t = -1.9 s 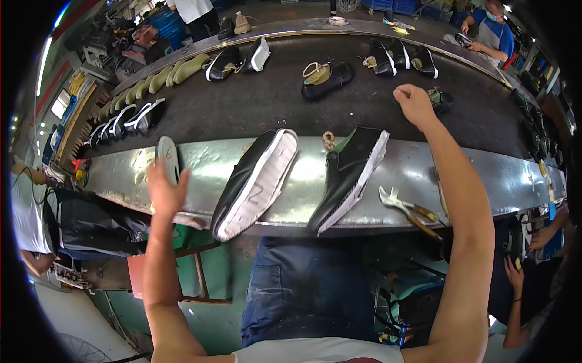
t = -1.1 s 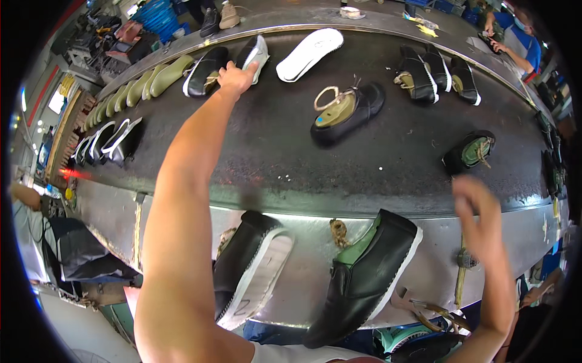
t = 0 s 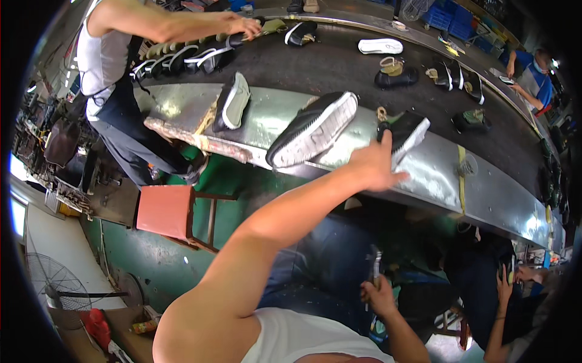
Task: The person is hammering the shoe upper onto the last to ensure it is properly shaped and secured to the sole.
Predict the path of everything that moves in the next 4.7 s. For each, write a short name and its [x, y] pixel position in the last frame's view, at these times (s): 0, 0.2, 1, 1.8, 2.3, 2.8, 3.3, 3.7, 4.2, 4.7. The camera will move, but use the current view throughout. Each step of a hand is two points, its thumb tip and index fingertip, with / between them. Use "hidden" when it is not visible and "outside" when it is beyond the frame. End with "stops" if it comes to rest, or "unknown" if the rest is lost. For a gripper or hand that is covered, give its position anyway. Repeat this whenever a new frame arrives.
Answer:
black slip-on shoe on green last: [403, 141] [388, 147] [332, 251] [294, 261] [299, 260] [296, 257] [294, 256] [291, 255] [303, 265] [302, 292]
lasting pliers with hammer head: [375, 275] [371, 280] [379, 277] [361, 238] [324, 221] [341, 195] [309, 257] [307, 243] [353, 257] [311, 266]
left hand: [399, 169]/[382, 135] [381, 167]/[365, 146] [356, 231]/[357, 215] [289, 243]/[293, 219] [290, 251]/[301, 218] [297, 243]/[296, 216] [288, 234]/[292, 212] [284, 227]/[286, 211] [296, 276]/[299, 241] [306, 311]/[295, 279]
right hand: [367, 282]/[369, 275] [360, 290]/[361, 285] [368, 290]/[369, 277] [345, 248]/[338, 236] [314, 247]/[322, 226] [328, 216]/[331, 213] [309, 269]/[306, 269] [310, 255]/[313, 248] [331, 278]/[334, 263] [308, 282]/[307, 263]

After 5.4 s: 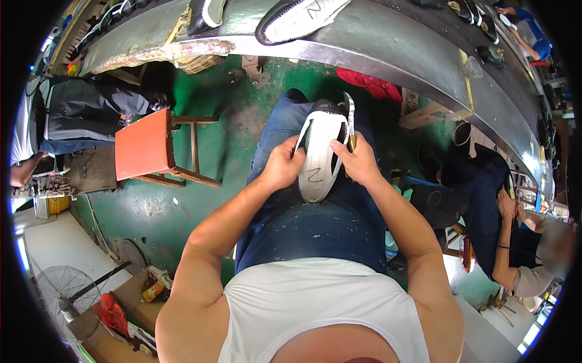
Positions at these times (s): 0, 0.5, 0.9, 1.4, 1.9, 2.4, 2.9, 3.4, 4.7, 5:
black slip-on shoe on green last: [320, 154] [345, 158] [349, 160] [341, 154] [345, 158] [344, 157] [348, 145] [341, 162] [338, 154] [347, 159]
lasting pliers with hammer head: [350, 125] [387, 157] [354, 171] [342, 174] [367, 161] [367, 146] [390, 171] [390, 170] [363, 163] [367, 166]
left hand: [301, 152]/[307, 139] [330, 174]/[341, 149] [325, 175]/[333, 149] [316, 140]/[321, 142] [336, 160]/[344, 139] [332, 164]/[319, 143] [325, 166]/[328, 128] [358, 142]/[350, 122] [336, 137]/[326, 140] [347, 150]/[335, 154]
right hand: [332, 143]/[345, 139] [377, 177]/[382, 169] [371, 184]/[371, 166] [350, 195]/[351, 178] [371, 177]/[375, 172] [366, 162]/[369, 163] [377, 188]/[377, 180] [382, 184]/[381, 175] [365, 183]/[366, 180] [370, 183]/[371, 186]

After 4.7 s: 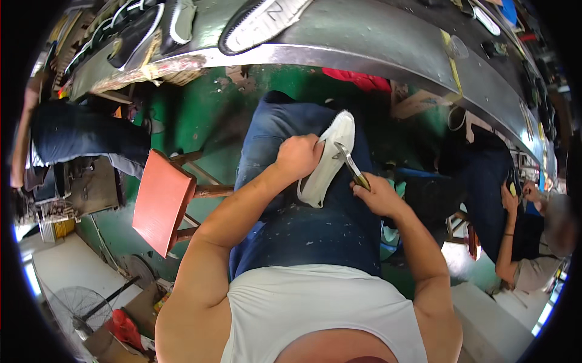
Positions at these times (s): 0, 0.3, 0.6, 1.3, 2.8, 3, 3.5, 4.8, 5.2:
black slip-on shoe on green last: [326, 159] [335, 164] [332, 163] [328, 159] [332, 163] [326, 164] [327, 160] [338, 161] [340, 160]
lasting pliers with hammer head: [352, 166] [356, 169] [353, 154] [346, 157] [344, 179] [338, 184] [343, 185] [357, 210] [376, 151]
left hand: [322, 142]/[313, 146] [334, 155]/[322, 159] [325, 135]/[327, 140] [330, 134]/[328, 135] [345, 145]/[325, 136] [341, 144]/[330, 140] [341, 145]/[326, 138] [342, 171]/[323, 137] [336, 184]/[322, 147]
right hand: [355, 187]/[358, 183] [360, 187]/[362, 189] [362, 172]/[370, 169] [343, 173]/[344, 179] [361, 186]/[358, 168] [350, 196]/[355, 188] [353, 197]/[356, 191] [369, 219]/[372, 217] [378, 162]/[373, 170]

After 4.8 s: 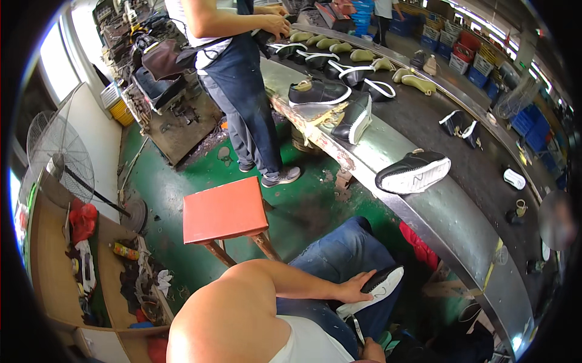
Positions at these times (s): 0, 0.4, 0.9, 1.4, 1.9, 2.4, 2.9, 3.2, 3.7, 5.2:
black slip-on shoe on green last: [371, 290] [373, 291] [371, 287] [407, 249] [416, 242] [417, 244] [417, 246] [416, 242] [443, 249] [488, 185]
black stitched shoe marked 2: [413, 172] [413, 172] [413, 172] [413, 172] [413, 172] [413, 172] [413, 172] [413, 172] [413, 172] [365, 277]
lasting pliers with hammer head: [358, 330] [406, 297] [398, 306] [363, 320] [374, 319] [374, 319] [374, 319] [374, 319] [374, 319] [391, 320]
left hand: [369, 298]/[373, 268] [358, 305]/[367, 274] [386, 277]/[377, 267] [405, 229]/[421, 247] [415, 217]/[435, 237] [416, 221]/[436, 235] [413, 221]/[435, 233] [412, 219]/[434, 229] [412, 245]/[414, 228] [395, 267]/[400, 250]
right hand: [361, 342]/[362, 343] [400, 305]/[392, 309] [397, 309]/[387, 313] [363, 331]/[377, 322] [425, 284]/[443, 260] [413, 273]/[426, 267] [408, 268]/[426, 248] [418, 251]/[427, 247] [465, 273]/[458, 253] [378, 333]/[376, 327]

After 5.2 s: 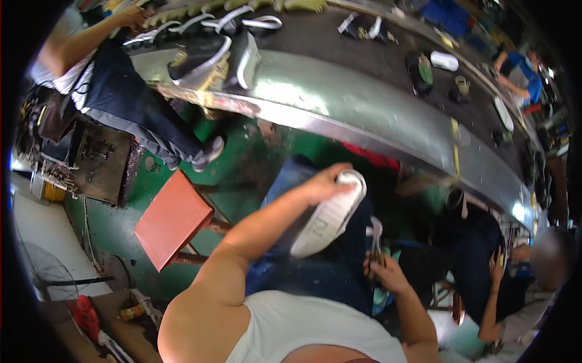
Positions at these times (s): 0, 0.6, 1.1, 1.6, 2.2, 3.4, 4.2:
black stitched shoe marked 2: [329, 212] [301, 214] [297, 212] [297, 211] [296, 211] [296, 236] [312, 216]
lasting pliers with hammer head: [376, 247] [334, 205] [317, 215] [313, 199] [309, 198] [321, 245] [312, 213]
left hand: [354, 189]/[351, 169] [300, 194]/[299, 161] [293, 184]/[295, 163] [286, 185]/[294, 163] [288, 181]/[292, 163] [299, 267]/[305, 257] [310, 239]/[294, 197]
right hand: [373, 261]/[368, 255] [330, 225]/[332, 214] [322, 226]/[315, 225] [320, 212]/[322, 205] [320, 215]/[322, 210] [310, 258]/[325, 239] [316, 240]/[329, 197]

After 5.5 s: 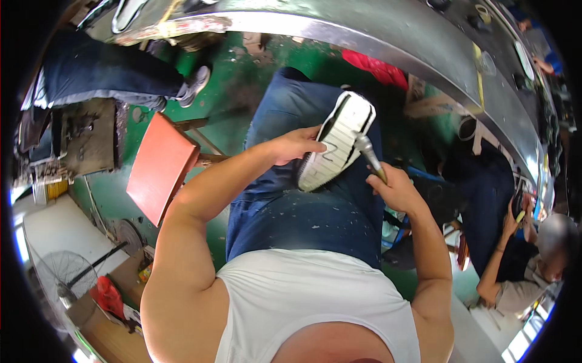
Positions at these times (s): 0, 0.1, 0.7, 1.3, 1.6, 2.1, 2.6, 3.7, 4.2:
black stitched shoe marked 2: [336, 142] [339, 143] [342, 146] [343, 153] [340, 151] stops
lasting pliers with hammer head: [373, 161] [364, 167] [365, 166] [375, 141] [361, 129] [369, 161] [353, 167] [365, 137] [353, 159]
left hand: [326, 149]/[336, 133] [327, 157]/[332, 132] [334, 168]/[323, 131] [310, 170]/[321, 129] [310, 164]/[320, 133] [336, 162]/[321, 131] [327, 138]/[328, 139] [341, 158]/[351, 135] [324, 177]/[319, 133]
right hand: [371, 179]/[372, 169] [368, 187]/[367, 173] [372, 186]/[374, 169] [395, 157]/[390, 132] [377, 144]/[379, 141] [374, 183]/[372, 171] [359, 184]/[363, 175] [371, 143]/[375, 143] [356, 172]/[362, 173]

